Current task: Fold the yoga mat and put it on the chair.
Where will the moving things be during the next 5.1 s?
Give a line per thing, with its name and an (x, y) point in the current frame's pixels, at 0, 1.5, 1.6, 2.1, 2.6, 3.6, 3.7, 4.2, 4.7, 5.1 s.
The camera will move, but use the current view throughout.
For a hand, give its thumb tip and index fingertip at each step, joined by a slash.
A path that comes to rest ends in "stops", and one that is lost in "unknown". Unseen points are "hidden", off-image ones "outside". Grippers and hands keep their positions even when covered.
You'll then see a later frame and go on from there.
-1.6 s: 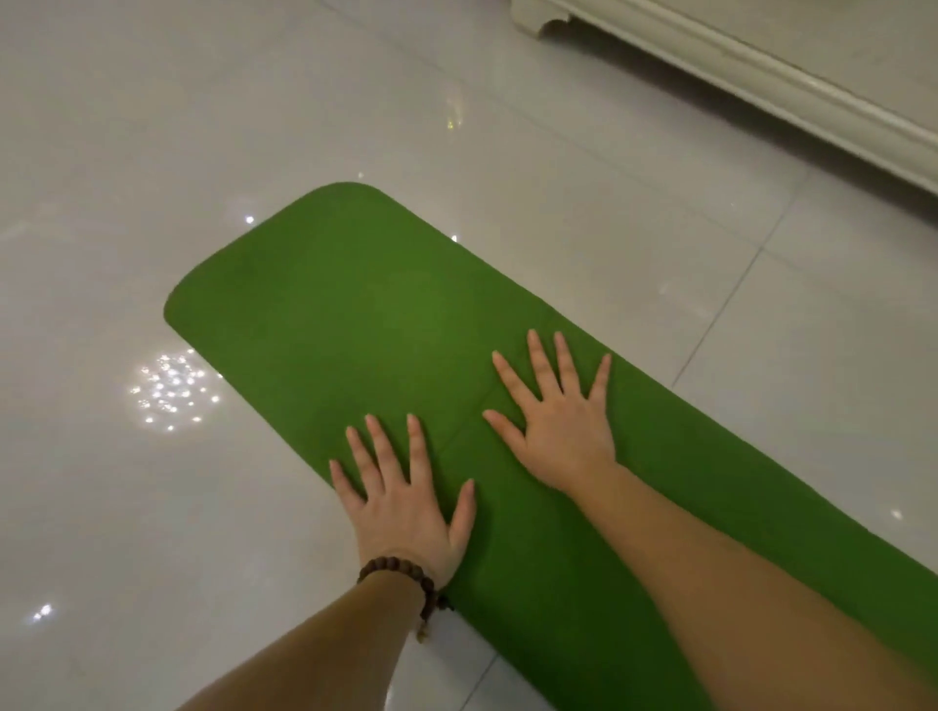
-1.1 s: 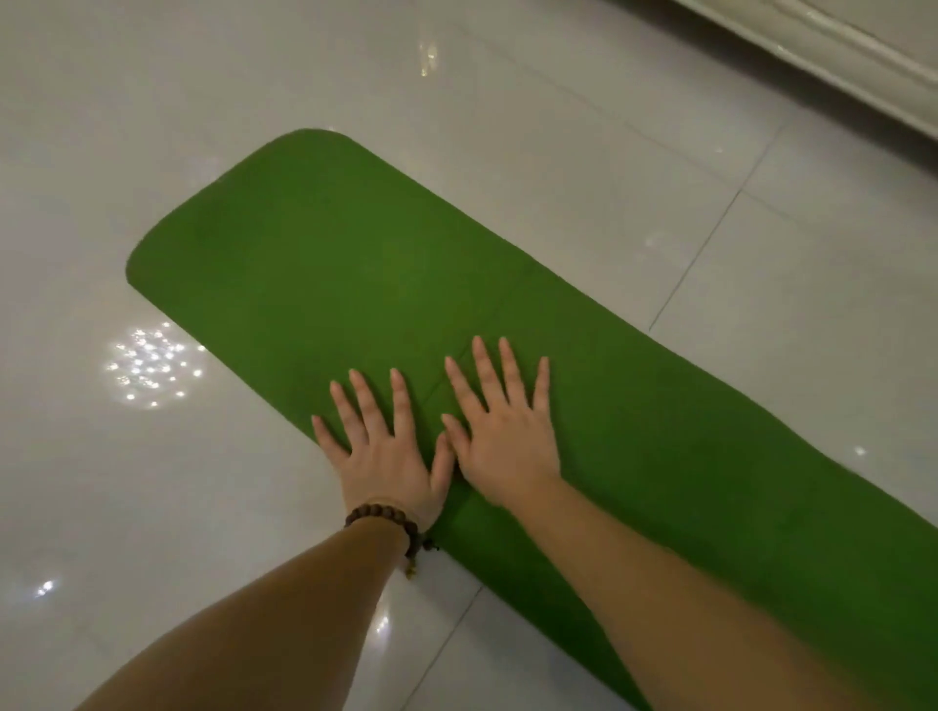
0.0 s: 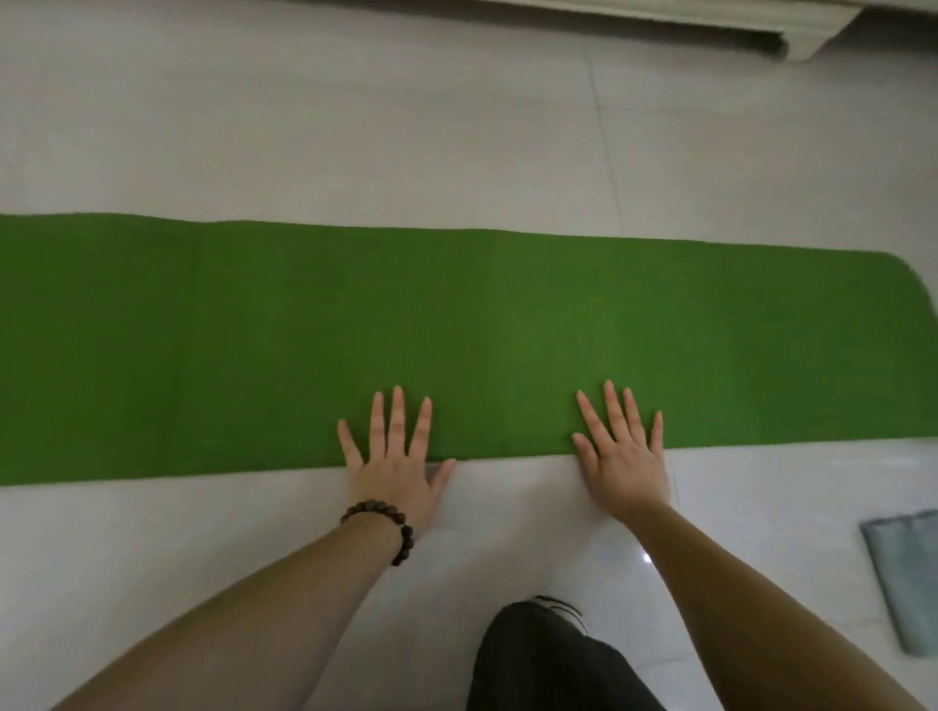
green yoga mat: (410, 349) (442, 359) (443, 362) (432, 359) (304, 359) outside outside outside outside (276, 361)
left hand: (452, 451)/(420, 396) (474, 467)/(467, 404) (478, 463)/(463, 400) (453, 447)/(473, 399) (478, 372)/(536, 306) outside outside outside (127, 444)/(66, 369) (362, 464)/(336, 380)
right hand: (578, 433)/(584, 393) (647, 445)/(654, 387) (626, 439)/(640, 379) (592, 447)/(612, 380) (577, 407)/(578, 348) (44, 360)/outside (52, 433)/outside (95, 475)/(41, 372) (280, 375)/(232, 310) (554, 445)/(510, 365)

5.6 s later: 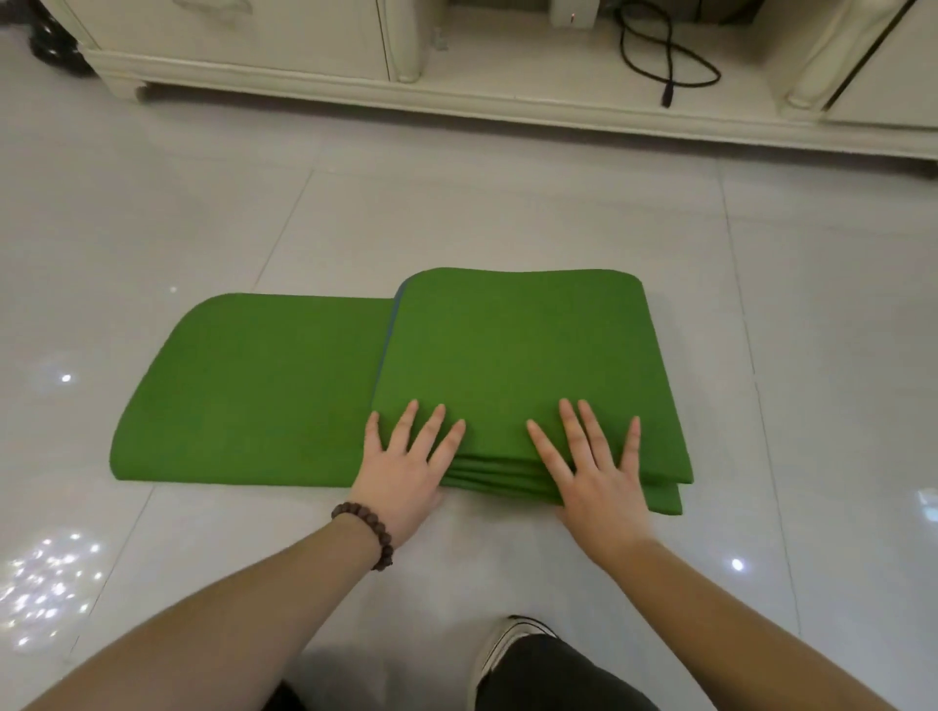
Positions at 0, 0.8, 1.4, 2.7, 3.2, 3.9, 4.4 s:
green yoga mat: (447, 381) (453, 248) (503, 298) (509, 352) (508, 356) (511, 363) (507, 352)
left hand: (451, 478)/(461, 410) (325, 169)/(356, 148) (453, 272)/(428, 186) (448, 433)/(415, 364) (434, 390)/(386, 374) (457, 392)/(424, 345) (455, 391)/(424, 349)
right hand: (557, 523)/(540, 428) (568, 217)/(579, 172) (514, 229)/(516, 155) (605, 403)/(647, 368) (570, 395)/(594, 346) (563, 302)/(586, 274) (523, 409)/(560, 362)

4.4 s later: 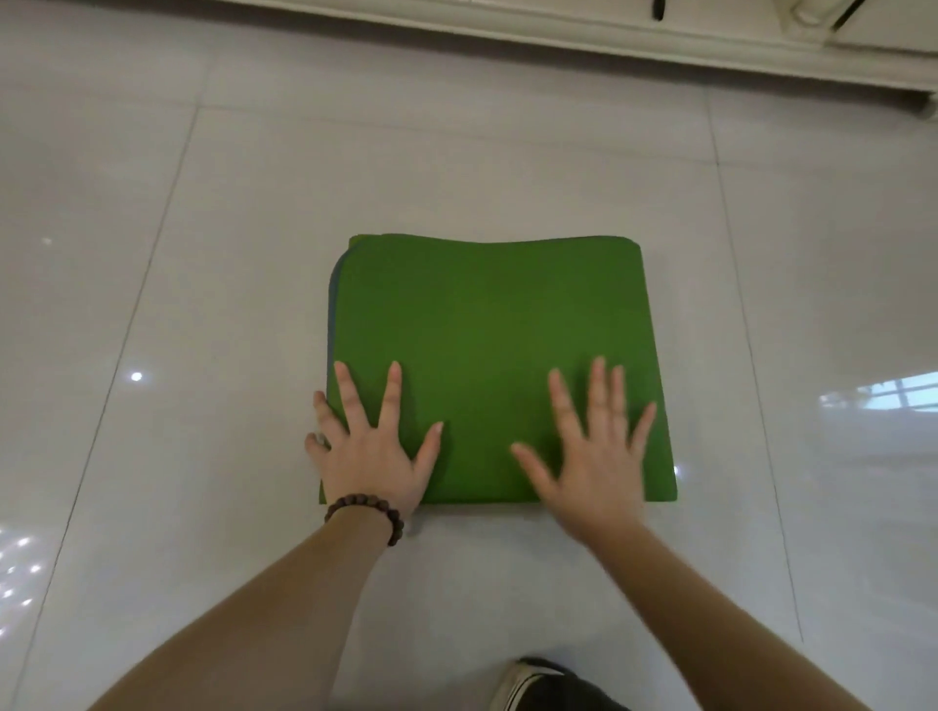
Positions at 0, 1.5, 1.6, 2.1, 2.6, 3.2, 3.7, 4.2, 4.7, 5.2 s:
green yoga mat: (495, 367) (502, 373) (502, 372) (507, 392) (902, 422) hidden hidden hidden hidden hidden
left hand: (436, 421)/(390, 366) (421, 358)/(371, 303) (420, 362)/(368, 302) (418, 394)/(366, 321) (608, 426)/(291, 41) unknown
right hand: (523, 439)/(559, 374) (593, 347)/(639, 295) (591, 346)/(638, 291) (599, 373)/(650, 305) outside unknown

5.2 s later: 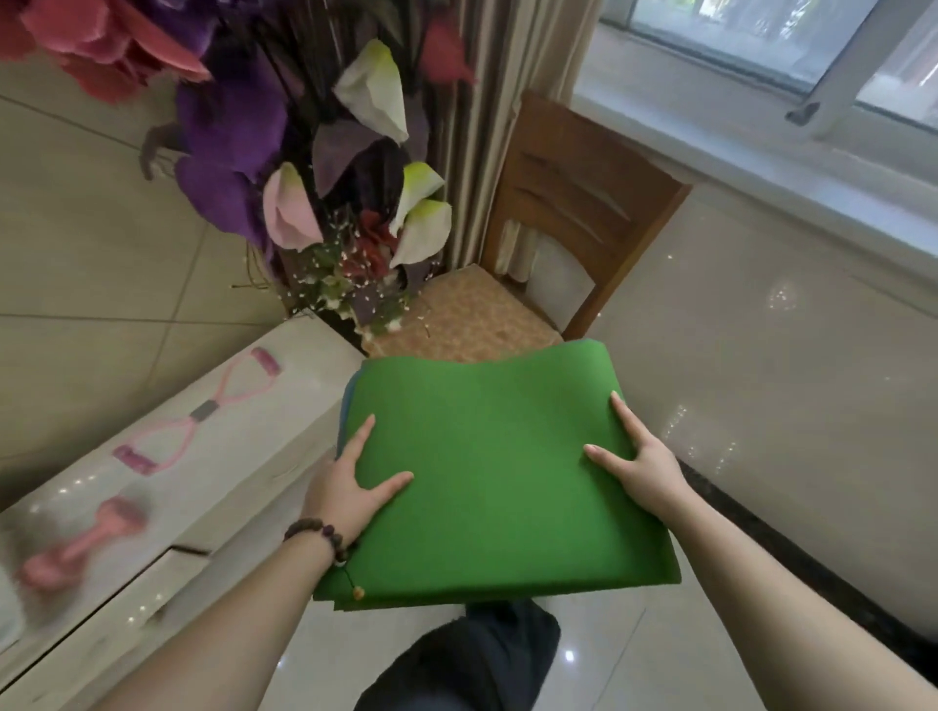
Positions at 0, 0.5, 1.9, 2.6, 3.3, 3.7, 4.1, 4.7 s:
green yoga mat: (494, 476) (536, 371) (473, 320) (479, 331) stops
left hand: (411, 472)/(373, 412) (477, 374)/(431, 350) (464, 355)/(421, 355) (479, 354)/(445, 355) (478, 359)/(447, 358) (479, 362)/(448, 360) (479, 360)/(447, 358) (508, 414)/(463, 431)
right hand: (586, 445)/(614, 388) (595, 331)/(603, 292) (515, 307)/(518, 279) (482, 327)/(468, 305) (488, 293)/(481, 275) (515, 332)/(510, 304) (513, 332)/(507, 305) (529, 340)/(508, 321)

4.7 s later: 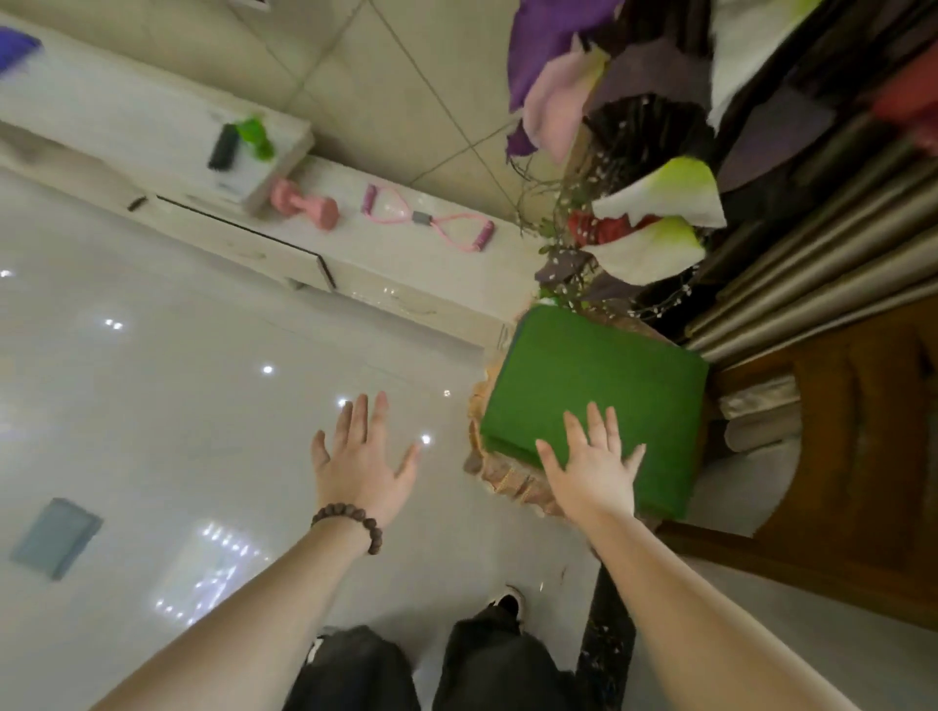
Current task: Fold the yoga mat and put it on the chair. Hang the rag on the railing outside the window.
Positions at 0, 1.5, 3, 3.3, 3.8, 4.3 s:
grey-blue rag: (57, 538) (57, 538) (57, 538) (57, 538) (34, 543) outside
left hand: (415, 434)/(379, 388) outside outside outside outside outside
right hand: (541, 435)/(569, 403) outside outside (27, 527)/(58, 498) (23, 536)/(40, 521) outside

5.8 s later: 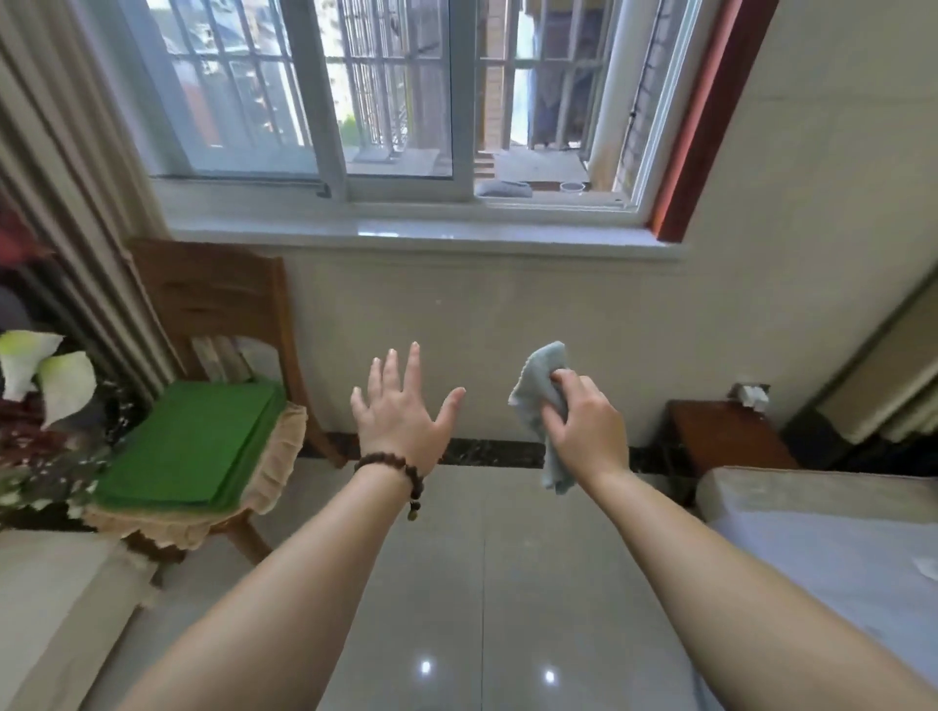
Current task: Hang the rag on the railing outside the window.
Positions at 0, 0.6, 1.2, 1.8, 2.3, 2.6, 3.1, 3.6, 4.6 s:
grey-blue rag: (541, 403) (556, 209) (608, 64) outside outside (591, 1) (587, 1) (586, 24) outside
left hand: (454, 385)/(410, 342) (506, 208)/(479, 172) (566, 72)/(546, 38) outside outside outside outside outside outside
right hand: (547, 404)/(549, 385) (564, 225)/(575, 204) (612, 75)/(623, 51) (584, 7)/outside outside outside outside outside outside

